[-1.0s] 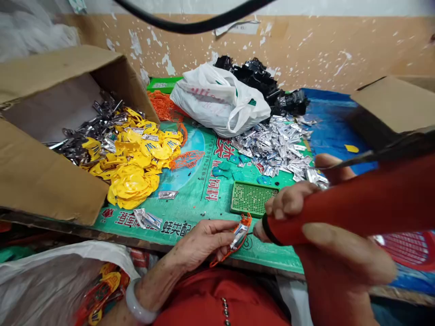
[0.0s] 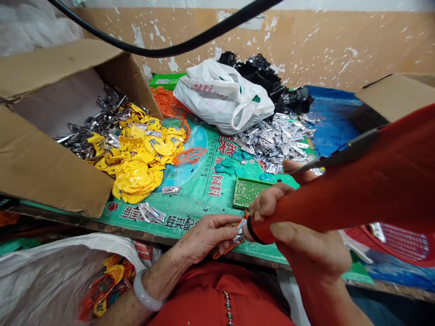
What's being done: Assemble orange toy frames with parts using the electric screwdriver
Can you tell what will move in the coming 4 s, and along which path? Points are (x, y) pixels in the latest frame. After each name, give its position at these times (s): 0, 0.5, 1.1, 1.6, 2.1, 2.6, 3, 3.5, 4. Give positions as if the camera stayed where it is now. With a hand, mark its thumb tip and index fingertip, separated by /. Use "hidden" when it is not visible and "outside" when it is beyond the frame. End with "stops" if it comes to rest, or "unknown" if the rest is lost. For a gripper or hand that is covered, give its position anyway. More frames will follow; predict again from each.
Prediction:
orange electric screwdriver: (353, 186) (350, 184) (348, 185) (350, 186) (350, 182) (339, 182) (340, 182) (333, 184) (336, 183)
orange plastic toy frame: (232, 241) (233, 237) (235, 235) (235, 236) (235, 235) (236, 233) (236, 232) (235, 232) (238, 230)
left hand: (242, 229)/(249, 228) (244, 233)/(250, 232) (248, 235)/(245, 237) (246, 236)/(244, 239) (245, 236)/(243, 234) (244, 234)/(244, 232) (242, 230)/(245, 230) (240, 230)/(244, 233) (241, 226)/(241, 223)
right hand: (275, 227)/(289, 165) (285, 222)/(285, 168) (283, 219)/(293, 167) (282, 219)/(295, 164) (277, 219)/(290, 158) (273, 217)/(288, 158) (262, 212)/(280, 176) (266, 212)/(289, 157) (279, 204)/(299, 149)

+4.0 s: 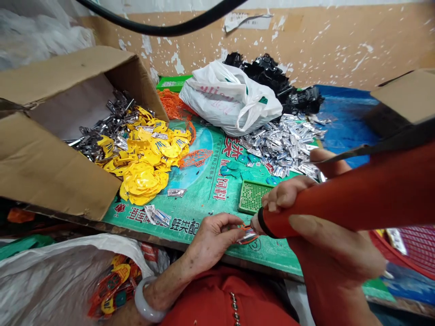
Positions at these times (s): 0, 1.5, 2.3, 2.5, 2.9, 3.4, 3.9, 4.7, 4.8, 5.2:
orange electric screwdriver: (364, 192) (363, 196) (369, 195) (375, 198) (406, 198) (407, 192) (356, 165) (347, 178) (350, 179) (344, 212)
orange plastic toy frame: (245, 235) (243, 233) (245, 235) (244, 236) (242, 237) (236, 241) (233, 239) (235, 242) stops
silver toy side panel: (248, 233) (247, 238) (247, 239) (247, 236) (247, 230) (241, 226) (232, 231) (230, 234) (232, 234) (237, 236)
left hand: (249, 232)/(249, 229) (248, 232)/(247, 241) (251, 234)/(250, 240) (249, 228)/(245, 240) (247, 225)/(240, 236) (241, 220)/(240, 225) (226, 222)/(229, 220) (226, 240)/(225, 247) (228, 241)/(225, 249) (238, 243)/(236, 249)
right hand: (296, 213)/(317, 152) (276, 228)/(289, 179) (259, 230)/(280, 223) (245, 236)/(268, 238) (298, 230)/(306, 196) (308, 218)/(330, 164) (270, 203)/(285, 150) (260, 219)/(268, 174) (268, 220)/(281, 165) (289, 240)/(299, 178)

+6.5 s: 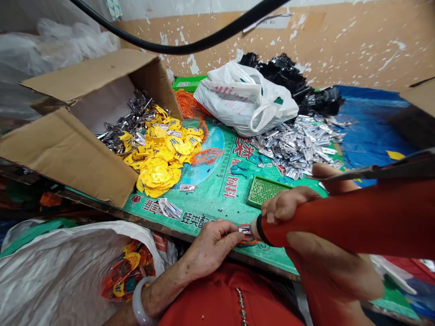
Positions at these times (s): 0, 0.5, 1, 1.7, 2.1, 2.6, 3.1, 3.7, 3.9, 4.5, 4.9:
orange electric screwdriver: (364, 213) (364, 214) (364, 210) (368, 215) (378, 213) (406, 221) outside (430, 166) (431, 160) (340, 76) (340, 76)
orange plastic toy frame: (247, 239) (247, 239) (246, 239) (248, 243) (248, 244) (249, 248) (256, 247) (256, 244) (255, 239) (252, 225) (239, 224)
silver toy side panel: (245, 231) (244, 231) (245, 231) (246, 233) (245, 236) (246, 240) (249, 238) (246, 232) (244, 228) (241, 224) (235, 234)
left hand: (243, 233)/(243, 246) (243, 233)/(241, 248) (242, 233)/(242, 247) (243, 237)/(242, 251) (243, 239)/(241, 254) (244, 242)/(241, 255) (237, 243)/(239, 249) (233, 236)/(236, 238) (233, 233)/(235, 235) (227, 230)/(236, 232) (225, 217)/(218, 186)
right hand: (294, 231)/(320, 171) (275, 226)/(300, 179) (301, 227)/(313, 177) (282, 229)/(306, 180) (275, 234)/(287, 202) (298, 247)/(312, 181) (331, 202)/(369, 180) (308, 191)/(320, 192) (307, 190)/(318, 186) (316, 212)/(391, 188) (260, 238)/(247, 238)

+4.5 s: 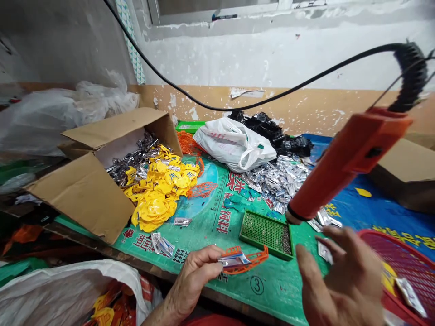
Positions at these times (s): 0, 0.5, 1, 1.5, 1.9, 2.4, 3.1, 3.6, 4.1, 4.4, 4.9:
orange plastic toy frame: (243, 261) (232, 260) (216, 266) (213, 270) (207, 269) (209, 262) (203, 281) (209, 267) (214, 254) stops
silver toy side panel: (234, 260) (229, 272) (214, 273) (201, 274) (198, 273) (200, 259) (195, 274) (198, 264) (200, 255) stops
silver toy side panel: (181, 222) (181, 222) (181, 222) (181, 222) (181, 222) (181, 222) (181, 222) (195, 219) (222, 237) stops
left hand: (221, 266)/(229, 269) (219, 252)/(213, 221) (220, 244)/(219, 242) (217, 242)/(216, 235) (214, 243)/(210, 243) (215, 237)/(215, 232) (207, 254)/(208, 254) unknown
right hand: (292, 246)/(333, 225) (251, 275)/(240, 276) (217, 295)/(205, 284) (224, 276)/(213, 254) (225, 276)/(206, 251) (226, 225)/(217, 215) (191, 222)/(192, 214) (197, 221)/(200, 223) (225, 242)/(230, 250) stops

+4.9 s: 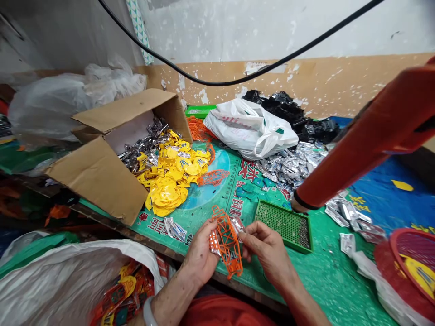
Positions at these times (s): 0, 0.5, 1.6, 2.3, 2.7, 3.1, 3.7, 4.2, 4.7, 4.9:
orange plastic toy frame: (228, 242) (213, 247) (231, 251) (222, 238) (236, 248) (244, 232) (247, 252) (248, 251) (252, 243) (254, 240)
silver toy side panel: (214, 243) (200, 245) (218, 241) (209, 236) (227, 248) hidden hidden hidden hidden hidden
silver toy side panel: (237, 225) (227, 220) (206, 222) stops
silver toy side panel: hidden hidden hidden (241, 217) (246, 235) (256, 224) (254, 236) (258, 247) (259, 257) (258, 265)
left hand: (219, 221)/(222, 222) (209, 221)/(211, 217) (226, 222)/(233, 221) (214, 213)/(219, 212) (230, 220)/(229, 217) (242, 231)/(235, 210) (252, 248)/(260, 236) (256, 282)/(267, 257) (251, 268)/(258, 261) (250, 270)/(260, 263)
right hand: (238, 232)/(244, 240) (227, 222)/(232, 229) (263, 179)/(268, 173) (241, 219)/(242, 213) (246, 247)/(238, 231) (257, 245)/(257, 223) (258, 250)/(251, 229) (253, 260)/(249, 235) (263, 258)/(263, 257) (263, 265)/(265, 267)

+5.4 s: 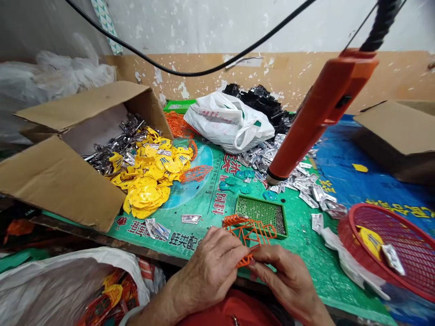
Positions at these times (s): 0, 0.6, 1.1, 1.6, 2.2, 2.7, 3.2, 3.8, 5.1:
silver toy side panel: (235, 220) (237, 221) (238, 221) (243, 220) (245, 215) (245, 216) (246, 218) (247, 220) (252, 223)
silver toy side panel: (243, 257) (252, 264) (252, 263) (249, 257) (246, 250) (245, 253) (246, 256) (247, 258) (250, 263)
left hand: (235, 262)/(251, 256) (233, 261)/(250, 256) (236, 261)/(244, 261) (236, 255)/(248, 247) (229, 247)/(235, 249) (232, 253)/(241, 257) (231, 255)/(239, 262) (232, 257)/(242, 261) (231, 257)/(248, 259)
right hand: (252, 264)/(253, 267) (252, 265)/(255, 271) (254, 266)/(246, 257) (255, 258)/(249, 255) (255, 254)/(248, 248) (255, 256)/(249, 246) (257, 259)/(250, 246) (258, 260)/(252, 250) (262, 268)/(262, 261)

